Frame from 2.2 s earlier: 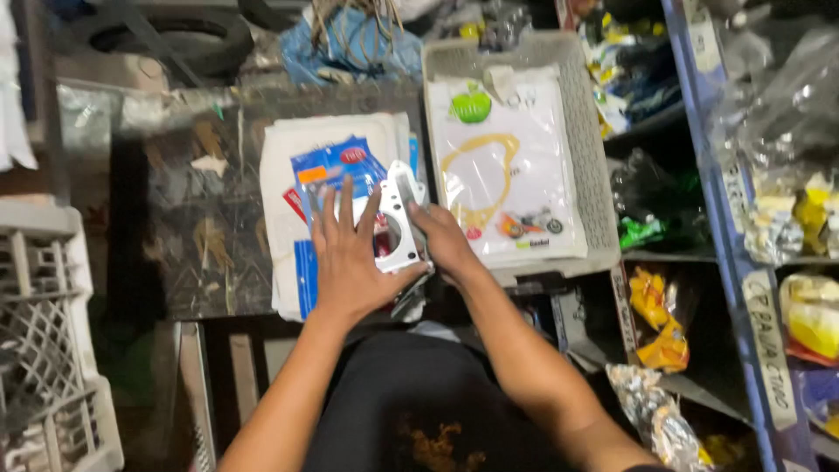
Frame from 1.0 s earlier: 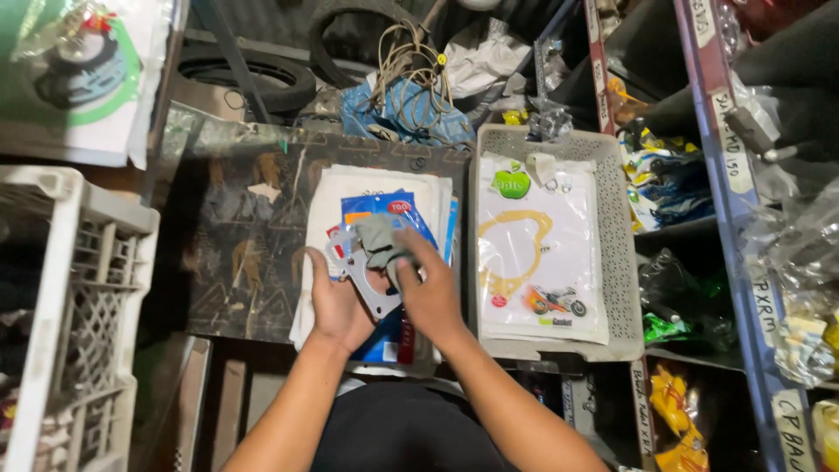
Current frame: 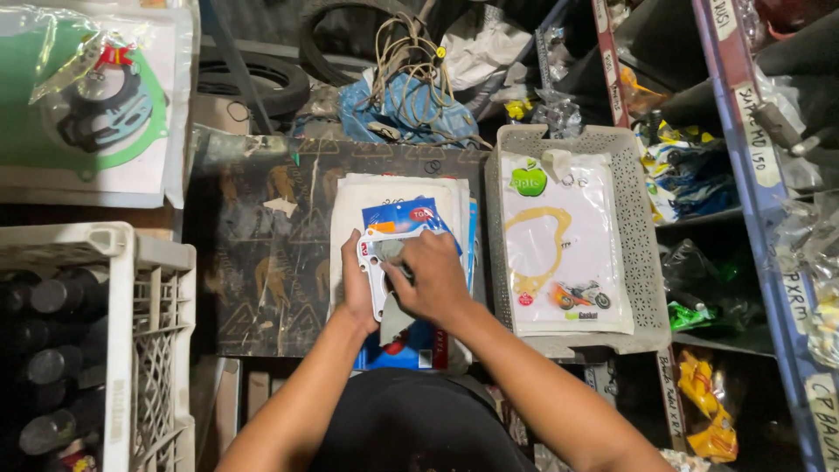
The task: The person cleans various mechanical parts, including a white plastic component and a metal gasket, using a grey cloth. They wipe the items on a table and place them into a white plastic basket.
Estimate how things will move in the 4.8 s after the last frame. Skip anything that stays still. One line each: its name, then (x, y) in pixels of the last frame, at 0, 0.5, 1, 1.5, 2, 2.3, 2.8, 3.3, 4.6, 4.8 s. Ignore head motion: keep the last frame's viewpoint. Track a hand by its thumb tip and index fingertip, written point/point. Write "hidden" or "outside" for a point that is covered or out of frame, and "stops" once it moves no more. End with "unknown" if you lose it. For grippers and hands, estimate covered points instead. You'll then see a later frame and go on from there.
silver metal gasket: (380, 269) (393, 265) (411, 251) (417, 273) (426, 270) (405, 248) (530, 257) (545, 297) (534, 299) (534, 299)
grey cloth: (393, 282) (399, 291) (405, 300) (446, 296) (437, 349) (428, 366) (544, 319) (519, 331) (417, 277) (420, 327)
blue TGO gasket packet: (404, 346) (404, 346) (404, 346) (404, 346) (404, 346) (404, 346) (404, 346) (404, 346) (359, 287) (358, 322)
left hand: (348, 234)/(392, 232) (363, 227)/(392, 234) (373, 223)/(396, 239) (388, 237)/(433, 247) (393, 234)/(424, 240) (368, 213)/(424, 213) (541, 257)/(523, 236) (521, 288)/(520, 282) (355, 279)/(354, 273) (363, 297)/(366, 290)
right hand: (382, 265)/(394, 266) (396, 283)/(402, 293) (402, 287)/(405, 299) (452, 272)/(453, 264) (424, 305)/(417, 301) (418, 354)/(441, 356) (579, 304)/(569, 304) (593, 313)/(592, 327) (410, 289)/(426, 267) (391, 317)/(400, 307)

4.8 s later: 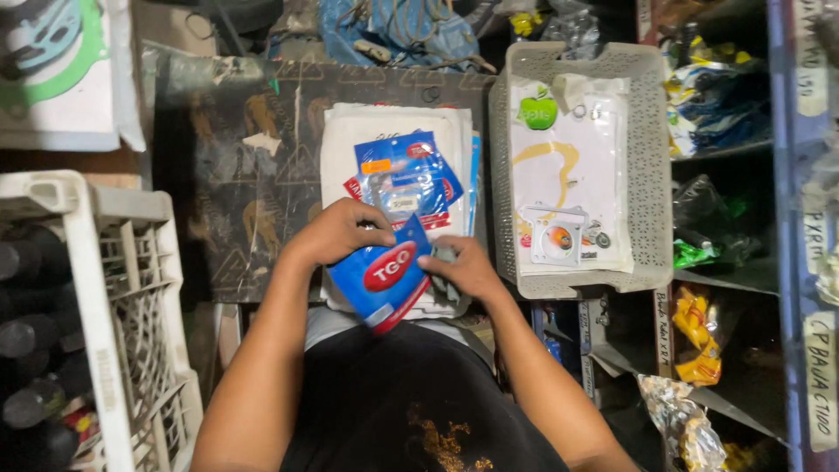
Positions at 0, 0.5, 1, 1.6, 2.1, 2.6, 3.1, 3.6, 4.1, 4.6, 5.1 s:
grey cloth: (446, 273) (453, 229) (441, 215) (448, 221) (461, 225) (428, 271) (420, 273) (391, 220) (411, 193) (430, 230) (415, 258)
blue TGO gasket packet: (385, 271) (417, 233) (417, 234) (419, 223) (429, 233) (442, 232) (439, 235) (442, 229) (403, 221) (424, 238) (461, 222)
left hand: (387, 245)/(390, 238) (380, 243)/(366, 222) (400, 268)/(399, 233) (408, 275)/(400, 233) (406, 279)/(399, 237) (406, 271)/(404, 240) (416, 279)/(408, 264) (412, 274)/(391, 232) (406, 261)/(381, 212) (405, 229)/(397, 223) (402, 235)/(401, 237)
right hand: (414, 263)/(422, 253) (448, 240)/(467, 207) (429, 233)/(438, 226) (441, 248)/(449, 234) (451, 251)/(456, 226) (431, 278)/(423, 246) (429, 284)/(413, 256) (401, 240)/(380, 215) (436, 226)/(437, 187) (452, 238)/(453, 224) (431, 246)/(419, 235)

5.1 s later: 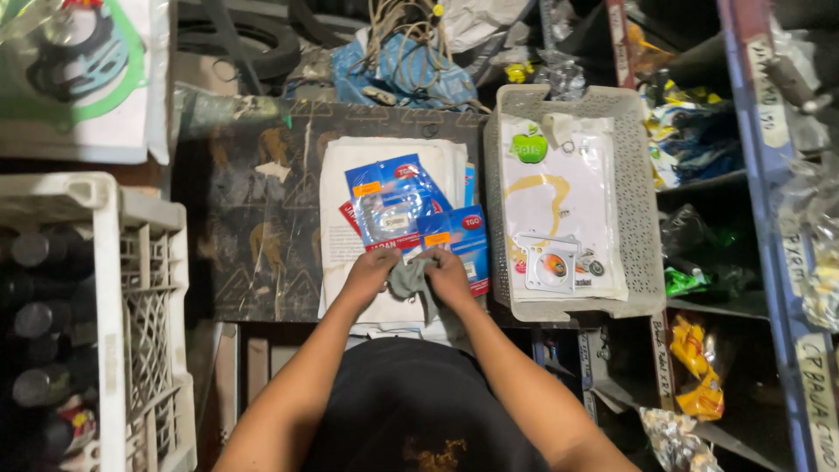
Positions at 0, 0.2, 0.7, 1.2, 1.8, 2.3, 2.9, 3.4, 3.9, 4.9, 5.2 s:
grey cloth: (410, 278) (410, 282) (434, 309) (440, 228) (384, 248) (378, 246) (397, 289) (454, 270) (456, 293) (516, 313) (490, 299)
blue TGO gasket packet: (456, 246) (448, 249) (434, 253) (405, 259) (427, 243) (426, 243) (422, 247) (412, 265) (409, 203) (547, 215) (547, 215)
left hand: (399, 255)/(399, 258) (404, 255)/(400, 259) (414, 261)/(412, 262) (388, 284)/(379, 244) (391, 283)/(373, 234) (387, 281)/(372, 234) (381, 285)/(377, 233) (407, 272)/(376, 253) (444, 214)/(430, 208) (509, 249)/(513, 239) (474, 278)/(468, 277)
right hand: (428, 269)/(417, 258) (422, 277)/(410, 266) (431, 286)/(417, 282) (444, 230)/(452, 233) (393, 269)/(384, 242) (390, 279)/(383, 252) (411, 308)/(397, 287) (454, 296)/(458, 265) (453, 297)/(452, 275) (594, 301)/(592, 290) (568, 296)/(561, 287)

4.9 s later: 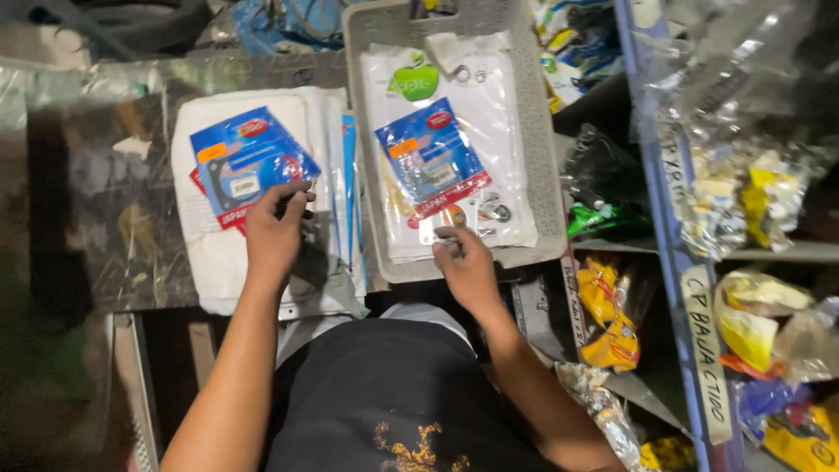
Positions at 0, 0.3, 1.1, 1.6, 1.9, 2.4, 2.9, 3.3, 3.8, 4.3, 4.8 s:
grey cloth: (321, 273) (291, 260) (230, 233) (198, 196) (146, 146) (150, 169) (149, 195) (178, 153) (214, 145) (195, 165) (185, 192)
blue TGO gasket packet: (245, 164) (245, 164) (245, 164) (217, 158) (185, 162) (119, 179) (119, 179) (111, 204) (141, 198) (142, 183) (160, 174)
left hand: (302, 200)/(309, 187) (280, 237)/(286, 236) (196, 200)/(187, 204) (207, 204)/(164, 171) (195, 214)/(168, 167) (208, 230)/(148, 198) (206, 229)/(162, 200) (205, 244)/(170, 189) (218, 243)/(197, 187) (218, 240)/(188, 181) (215, 224)/(187, 176)
right hand: (433, 248)/(436, 235) (370, 247)/(363, 237) (251, 246)/(241, 229) (220, 169)/(215, 152) (185, 207)/(169, 169) (170, 204)/(158, 177) (159, 231)/(160, 206) (190, 205)/(196, 172) (216, 212)/(216, 174) (213, 224)/(201, 190) (186, 264)/(195, 223)

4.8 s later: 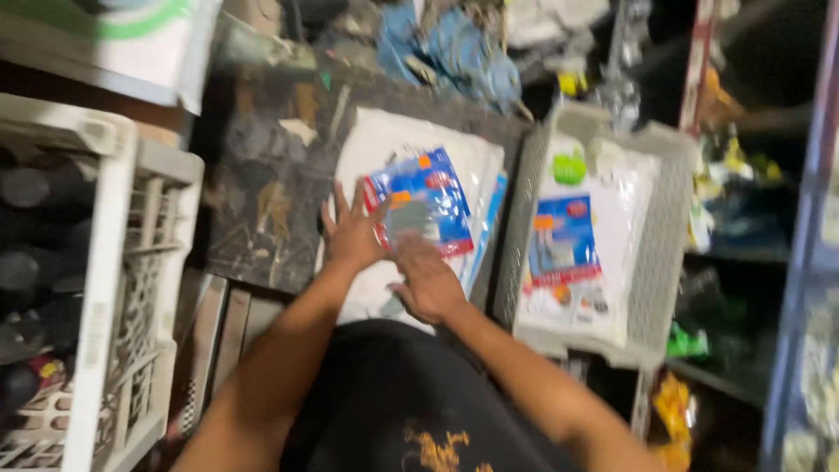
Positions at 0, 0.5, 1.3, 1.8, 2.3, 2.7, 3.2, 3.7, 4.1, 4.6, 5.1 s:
grey cloth: (409, 223) (399, 221) (448, 219) (401, 281) (438, 306) (424, 253) (436, 245) (398, 276) (447, 257) (426, 267) (454, 266)
blue TGO gasket packet: (430, 216) (424, 208) (413, 224) (427, 252) (420, 273) (430, 315) (414, 309) (419, 286) (407, 271) (411, 268) (404, 280)
left hand: (400, 250)/(388, 197) (402, 259)/(387, 195) (404, 268)/(381, 226) (385, 241)/(386, 240) (385, 271)/(368, 261) (421, 309)/(404, 285) (399, 336)/(379, 289) (393, 320)/(370, 269) (389, 308)/(367, 255) (385, 301)/(370, 250) (380, 287)/(338, 261)
right hand: (383, 286)/(393, 247) (401, 281)/(402, 243) (448, 241)/(463, 234) (419, 298)/(420, 292) (456, 294)/(463, 287) (433, 286)/(423, 268) (422, 270)/(421, 234) (406, 321)/(377, 291) (424, 281)/(430, 249) (416, 293)/(403, 266) (433, 293)/(435, 269)

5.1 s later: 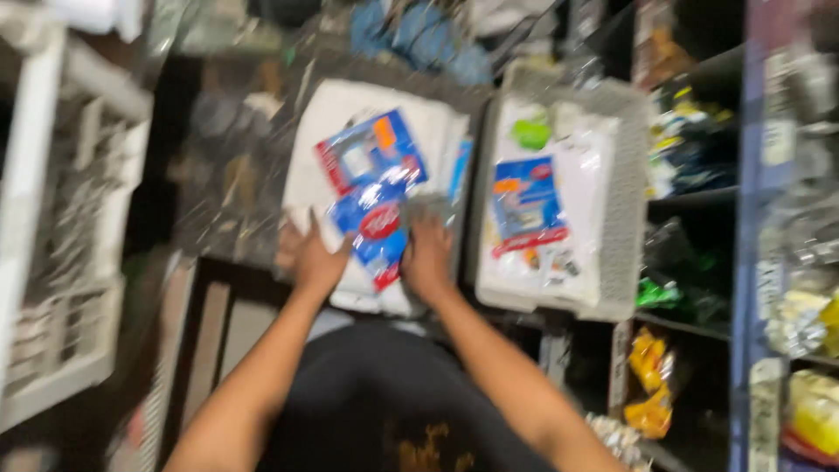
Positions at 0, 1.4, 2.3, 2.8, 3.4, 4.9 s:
grey cloth: (427, 215) (479, 308) (475, 273) (479, 265) (445, 257) (416, 210)
blue TGO gasket packet: (376, 226) (431, 206) (503, 215) (538, 217) stops
blue TGO gasket packet: (370, 153) (370, 153) (370, 153) (370, 153) (370, 153) (399, 199)
left hand: (352, 232)/(313, 210) (419, 232)/(408, 234) (469, 246)/(458, 229) (471, 243)/(468, 234) (363, 217)/(337, 204) (377, 214)/(379, 210)
right hand: (408, 243)/(410, 220) (505, 258)/(504, 259) (557, 245)/(552, 234) (561, 250)/(568, 232) (406, 298)/(397, 265) (413, 212)/(400, 199)

